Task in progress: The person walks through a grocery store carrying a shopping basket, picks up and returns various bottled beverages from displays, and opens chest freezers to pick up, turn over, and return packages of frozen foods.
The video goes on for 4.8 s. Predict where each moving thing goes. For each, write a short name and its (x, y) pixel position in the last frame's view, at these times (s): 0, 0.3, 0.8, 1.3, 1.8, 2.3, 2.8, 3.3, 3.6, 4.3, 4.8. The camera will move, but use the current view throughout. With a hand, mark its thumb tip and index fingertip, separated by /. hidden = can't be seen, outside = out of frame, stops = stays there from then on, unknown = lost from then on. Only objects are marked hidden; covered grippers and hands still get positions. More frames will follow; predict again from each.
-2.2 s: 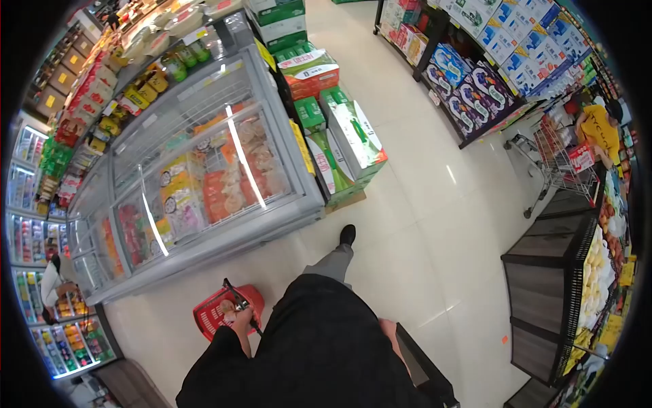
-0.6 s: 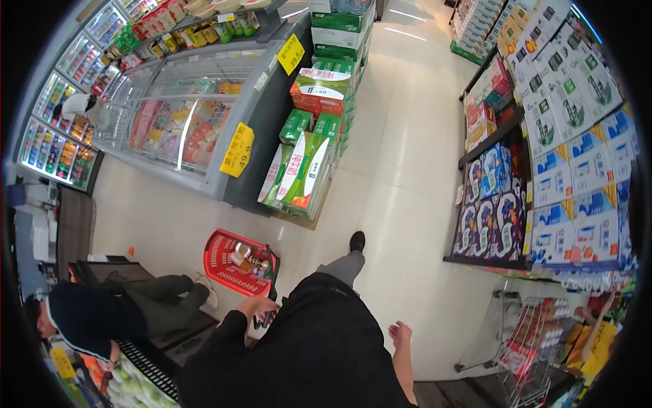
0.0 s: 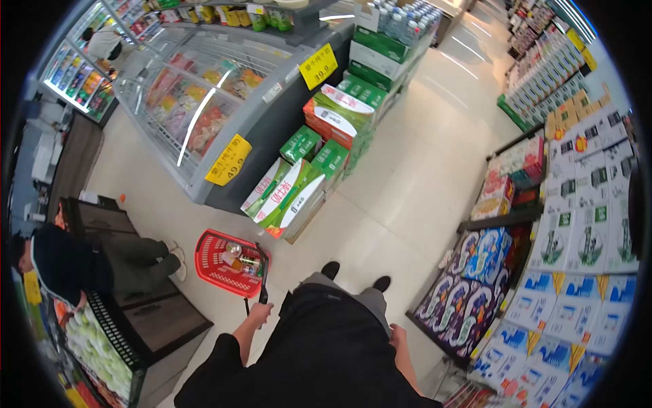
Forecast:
red shopping basket: (231, 263) (248, 268) (317, 278) (347, 262) (357, 258) (391, 225) (405, 190) (410, 179) stops
red-capped water bottle: hidden hidden (413, 36) (413, 36) (413, 36) (413, 36) (413, 36) (413, 36) (413, 36) (415, 34) (437, 3)
left hand: (272, 307)/(270, 314) (292, 320)/(284, 325) (381, 269)/(380, 278) (382, 187)/(385, 192) (394, 201)/(400, 204) (443, 159)/(448, 164) (391, 118)/(395, 119) (380, 113)/(379, 118) (417, 51)/(405, 53) (418, 30)/(412, 28) outside
right hand: (391, 324)/(388, 324) (427, 274)/(424, 275) (466, 237)/(463, 240) (481, 206)/(478, 209) (474, 151)/(474, 156) (469, 97)/(468, 100) (462, 98)/(462, 102) (460, 91)/(459, 94) (443, 65)/(443, 68) (443, 29)/(438, 30) (447, 0)/(437, 9)

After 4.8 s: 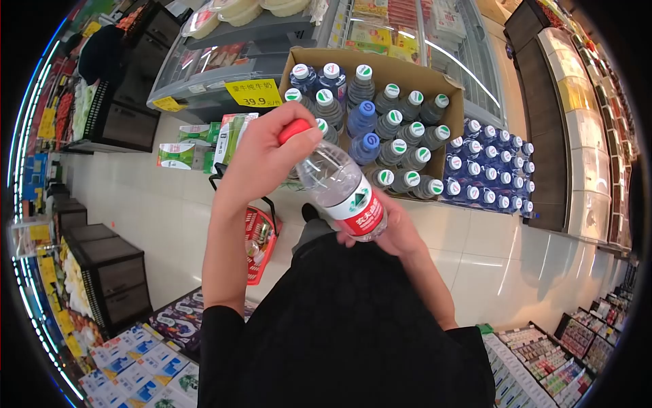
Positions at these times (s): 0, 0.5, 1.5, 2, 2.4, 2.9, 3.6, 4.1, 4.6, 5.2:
red-capped water bottle: (336, 184) (341, 183) (275, 228) (322, 173) (328, 173) (319, 170) stops
green-label water bottle: (378, 177) (378, 177) (378, 177) (378, 177) (378, 177) (351, 176) (336, 230) (341, 223) (353, 171) (356, 175)
left hand: (317, 132)/(309, 131) (326, 128)/(321, 141) (247, 188)/(247, 191) (325, 165)/(307, 156) (341, 169)/(326, 159) (365, 185)/(355, 171) (315, 199)/(311, 204) (317, 202)/(311, 203) (363, 166)/(344, 157) (376, 181)/(367, 162)
right hand: (393, 214)/(350, 193) (350, 230)/(371, 188) (311, 252)/(281, 247) (373, 232)/(365, 223) (406, 219)/(397, 213) (405, 227)/(395, 221) (334, 278)/(359, 241) (382, 243)/(340, 254) (413, 226)/(397, 222) (427, 210)/(417, 207)

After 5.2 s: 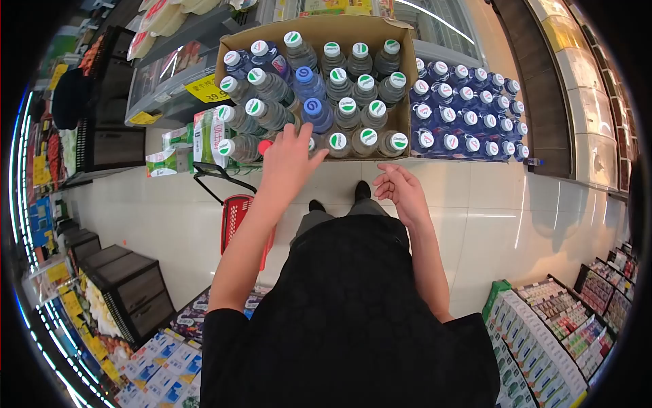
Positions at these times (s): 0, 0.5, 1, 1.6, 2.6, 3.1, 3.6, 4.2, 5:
green-label water bottle: (338, 144) (337, 145) (310, 186) (278, 239) (340, 144) stops
blue-tinted Ganten water bottle: (444, 144) (444, 144) (444, 144) (444, 144) (444, 144) (444, 144) (447, 143) (465, 165) (339, 211)
left hand: (322, 148)/(308, 130) (345, 147)/(333, 137) (273, 180)/(272, 167) (239, 202)/(245, 209) (352, 147)/(335, 133) (357, 143)/(343, 129) (458, 150)/(452, 135) (511, 144)/(498, 138) (283, 175)/(282, 185)
right hand: (391, 169)/(381, 168) (393, 168)/(382, 167) (347, 211)/(333, 193) (296, 269)/(282, 269) (441, 193)/(429, 191) (462, 174)/(452, 173) (477, 195)/(467, 194) (494, 183)/(467, 163) (411, 239)/(380, 214)

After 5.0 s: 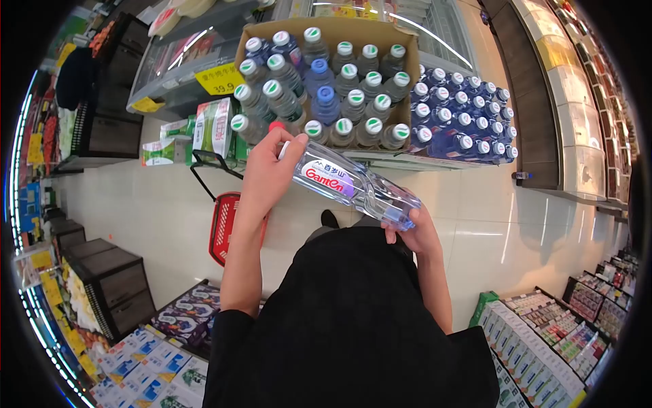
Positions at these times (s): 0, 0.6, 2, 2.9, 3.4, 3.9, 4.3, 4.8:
red shopping basket: (232, 230) (232, 230) (232, 230) (232, 230) (239, 227) (241, 231) (242, 230) (258, 237)
blue-tinted Ganten water bottle: (348, 184) (319, 213) (445, 142) stops
left hand: (303, 138)/(299, 151) (252, 177)/(257, 183) (464, 145)/(453, 137) (268, 200)/(272, 200) (205, 155)/(208, 157) (205, 159)/(205, 162) (209, 194)/(210, 200) (314, 253)/(315, 254)
right hand: (418, 207)/(385, 191) (361, 249)/(357, 228) (466, 165)/(451, 157) (440, 224)/(437, 225) (399, 262)/(400, 264) (380, 292)/(384, 293) (394, 284)/(393, 284) (417, 322)/(413, 320)

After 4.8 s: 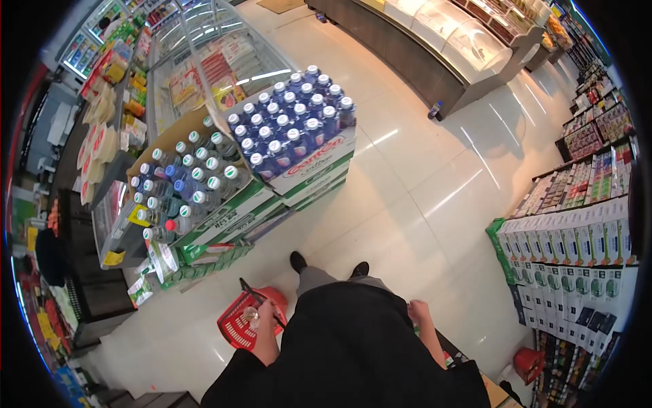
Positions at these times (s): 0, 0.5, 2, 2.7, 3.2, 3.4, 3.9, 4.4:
red shopping basket: (250, 318) (266, 308) (354, 234) (364, 206) (376, 191) (385, 167) (387, 102) (379, 99)
left hand: (271, 301)/(273, 301) (297, 276)/(299, 278) (425, 176)/(428, 183) (407, 127)/(409, 128) (424, 108)/(426, 115) (414, 85)/(418, 92) (361, 52)/(362, 49) (329, 64)/(331, 61)
right hand: (410, 303)/(406, 303) (427, 309)/(425, 311) (485, 135)/(483, 139) (451, 87)/(452, 91) (397, 39)/(398, 40) (383, 28)/(385, 29) (384, 28)/(384, 29) (346, 23)/(344, 24)

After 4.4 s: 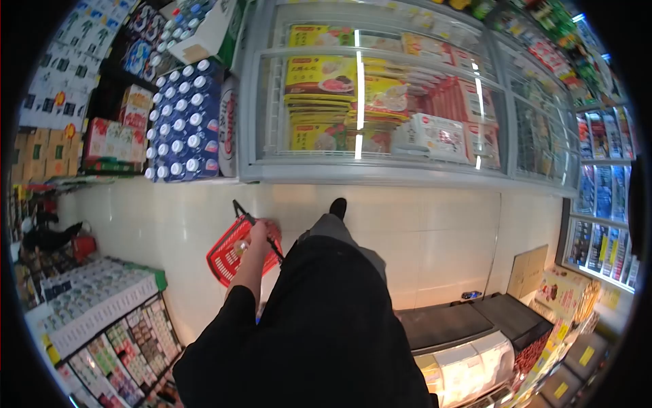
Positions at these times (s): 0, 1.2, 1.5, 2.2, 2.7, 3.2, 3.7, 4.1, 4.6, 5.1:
red shopping basket: (242, 251) (274, 246) (281, 239) (291, 245) stops
sliding glass freezer lid: (382, 110) (382, 110) (382, 110) (382, 110) (393, 121) (393, 77) stops
white frozen dumpling package: (438, 138) (438, 138) (438, 138) (438, 138) (438, 138) (438, 138) (438, 138) (438, 139) (432, 125) (415, 152)
left hand: (267, 219)/(268, 224) (266, 201)/(284, 210) (271, 183)/(275, 187) (413, 154)/(415, 161) (403, 148)/(408, 157) (405, 87)/(415, 95) (413, 132)/(413, 138) (423, 133)/(416, 140) (409, 116)/(401, 124) (399, 124)/(413, 133)
right hand: (383, 309)/(385, 306) (438, 216)/(437, 214) (436, 242)/(436, 240) (456, 153)/(452, 150) (423, 159)/(419, 164) (422, 98)/(416, 101) (459, 142)/(455, 145) (461, 138)/(456, 149) (455, 124)/(450, 129) (481, 182)/(476, 143)

